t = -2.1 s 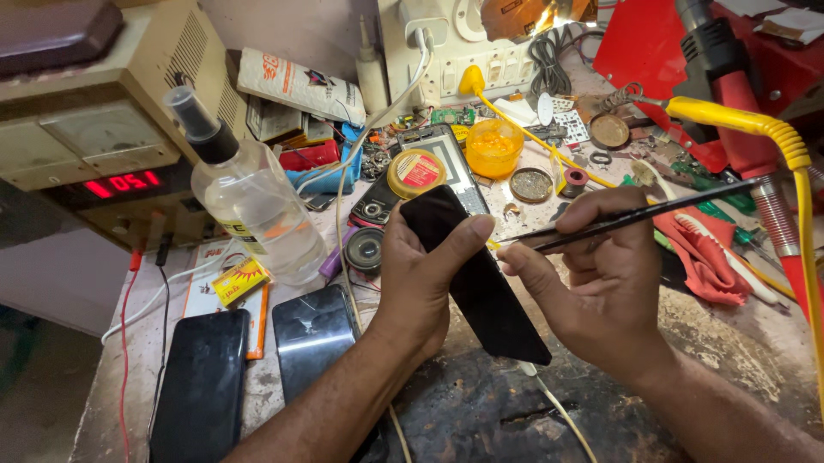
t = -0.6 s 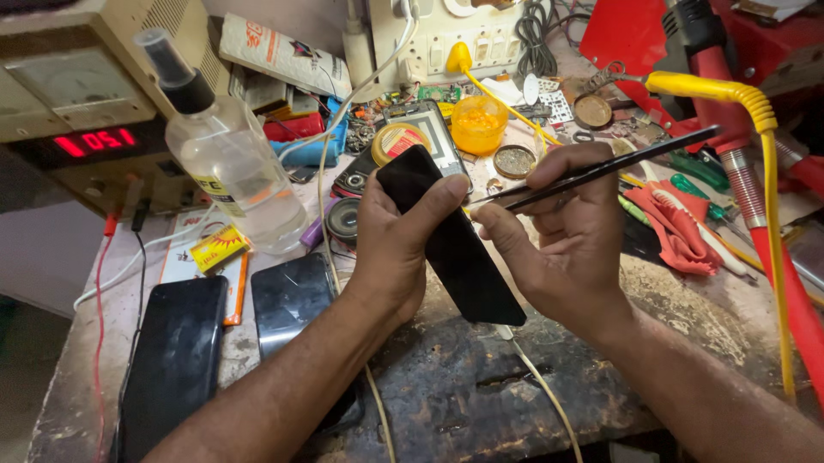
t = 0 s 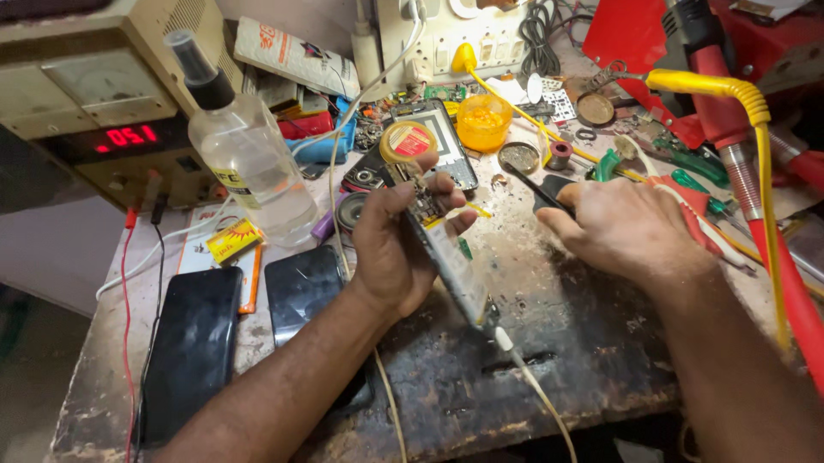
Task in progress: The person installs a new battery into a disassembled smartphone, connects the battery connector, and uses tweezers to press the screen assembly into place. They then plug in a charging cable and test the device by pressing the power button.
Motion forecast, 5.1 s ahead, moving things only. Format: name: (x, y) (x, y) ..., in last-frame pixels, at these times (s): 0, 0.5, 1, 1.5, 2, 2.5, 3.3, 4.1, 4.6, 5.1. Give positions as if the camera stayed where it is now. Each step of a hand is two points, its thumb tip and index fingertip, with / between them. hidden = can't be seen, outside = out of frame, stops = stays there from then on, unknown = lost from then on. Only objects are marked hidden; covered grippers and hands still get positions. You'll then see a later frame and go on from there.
opened smartphone with exposed battery: (444, 251) (444, 254) (513, 278) (502, 268) (504, 267) (504, 266) (509, 273) (503, 274) (496, 270) (509, 251)
black tweezers: (547, 195) (571, 219) (571, 219) (571, 219) (559, 182) hidden hidden (546, 194) (534, 204) hidden
left hand: (402, 185)/(430, 157) (399, 189)/(433, 148) (472, 240)/(476, 209) (459, 322)/(451, 227) (462, 317)/(456, 228) (458, 318)/(456, 232) (463, 325)/(462, 243) (457, 325)/(456, 239) (451, 312)/(449, 225) (471, 265)/(454, 195)
right hand: (544, 212)/(569, 211) (483, 301)/(499, 223) (566, 334)/(529, 231) (566, 316)/(510, 232) (578, 228)/(597, 218) (526, 345)/(526, 339) (472, 417)/(468, 413) (588, 227)/(597, 222) (553, 227)/(570, 219) (512, 236)/(491, 237)

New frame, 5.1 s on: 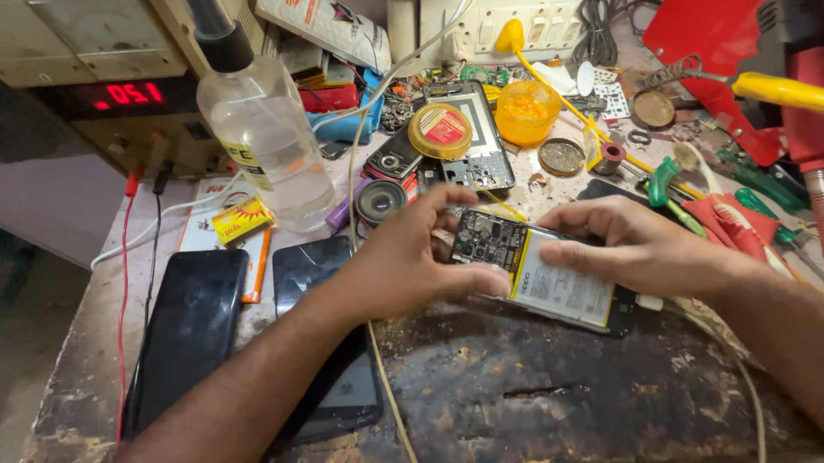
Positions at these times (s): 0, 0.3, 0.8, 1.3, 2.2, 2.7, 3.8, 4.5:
opened smartphone with exposed battery: (541, 273) (536, 280) (535, 291) (538, 295) (518, 289) (513, 289) (515, 285) (527, 280)
left hand: (495, 287)/(482, 200) (493, 238)/(509, 234) (503, 256)/(507, 253) (503, 263)/(504, 257) (481, 253)/(489, 248) (474, 252)/(483, 233) (479, 248)/(485, 224) (464, 236)/(482, 210)
right hand: (546, 256)/(519, 252) (539, 268)/(518, 248) (533, 285)/(520, 246) (544, 293)/(524, 249) (608, 263)/(593, 241) (618, 290)/(577, 251) (602, 279)/(564, 241) (601, 242)/(571, 228)

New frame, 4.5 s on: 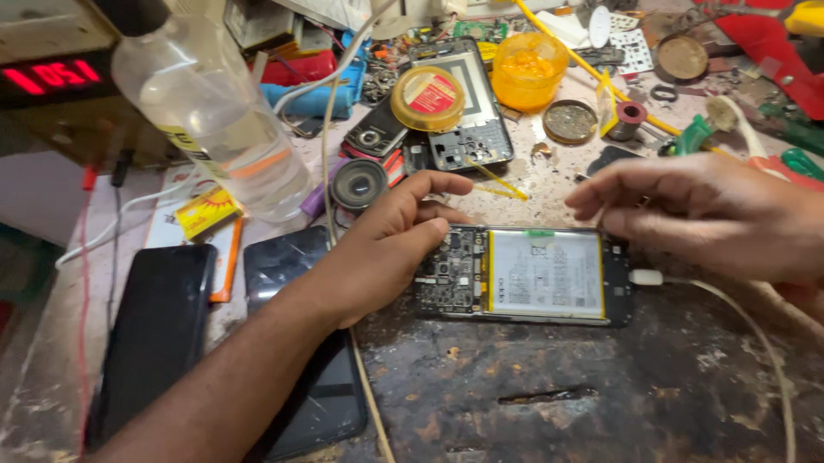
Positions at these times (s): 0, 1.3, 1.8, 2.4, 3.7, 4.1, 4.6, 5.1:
opened smartphone with exposed battery: (523, 274) (522, 272) (512, 274) (510, 271) (506, 267) (498, 254) stops
green precision screwdriver: hidden (732, 195) (719, 180) (683, 171) (681, 169) (707, 93) (811, 74) (779, 123)
left hand: (447, 225)/(470, 192) (469, 328)/(473, 189) (475, 337)/(481, 213) (492, 327)/(506, 240) (489, 318)/(501, 239) (482, 304)/(492, 225) stops
right hand: (615, 224)/(579, 209) (691, 150)/(687, 133) (722, 176)/(723, 156) (707, 180)/(692, 154) (676, 194)/(647, 169) (699, 108)/(765, 6) (744, 82)/(744, 70) (757, 133)/(761, 104)

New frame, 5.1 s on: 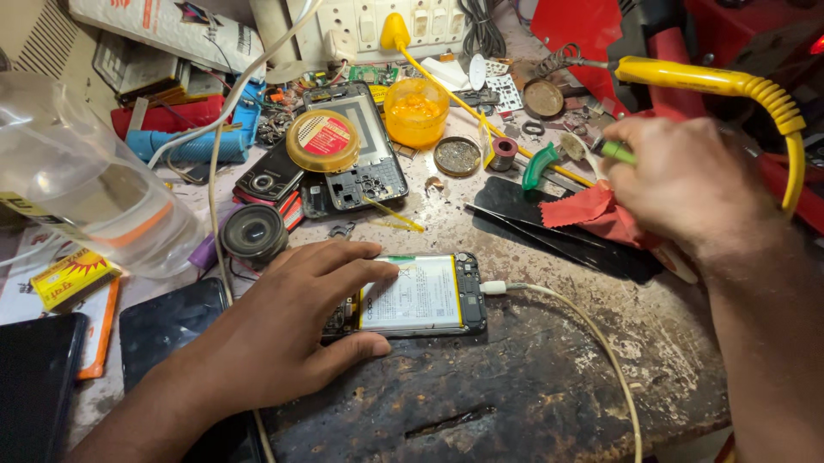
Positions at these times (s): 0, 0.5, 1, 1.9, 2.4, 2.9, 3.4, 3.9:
opened smartphone with exposed battery: (397, 295) (395, 295) (396, 296) (393, 305) (388, 305) (379, 316) (365, 323) (365, 323)
green precision screwdriver: (621, 153) (584, 161) (520, 204) (515, 207) hidden hidden hidden hidden
black phone back frame: (357, 147) (357, 147) (357, 147) (357, 147) (357, 147) (346, 147) (362, 136) (260, 178)
round gold tin with red label: (322, 140) (322, 140) (322, 140) (322, 140) (322, 140) (322, 140) (322, 140) (343, 150)
left hand: (385, 349)/(388, 268) (385, 352)/(388, 271) (375, 359)/(379, 255) (381, 364)/(379, 272) (385, 339)/(373, 262) (372, 319)/(343, 267) (315, 230)/(302, 192) (215, 204)/(259, 159)
right hand: (606, 162)/(608, 137) (562, 182)/(568, 172) (514, 230)/(513, 187) (515, 225)/(524, 203) (481, 203)/(488, 183) (371, 177)/(396, 153) (402, 181)/(414, 150) (308, 189)/(304, 152)

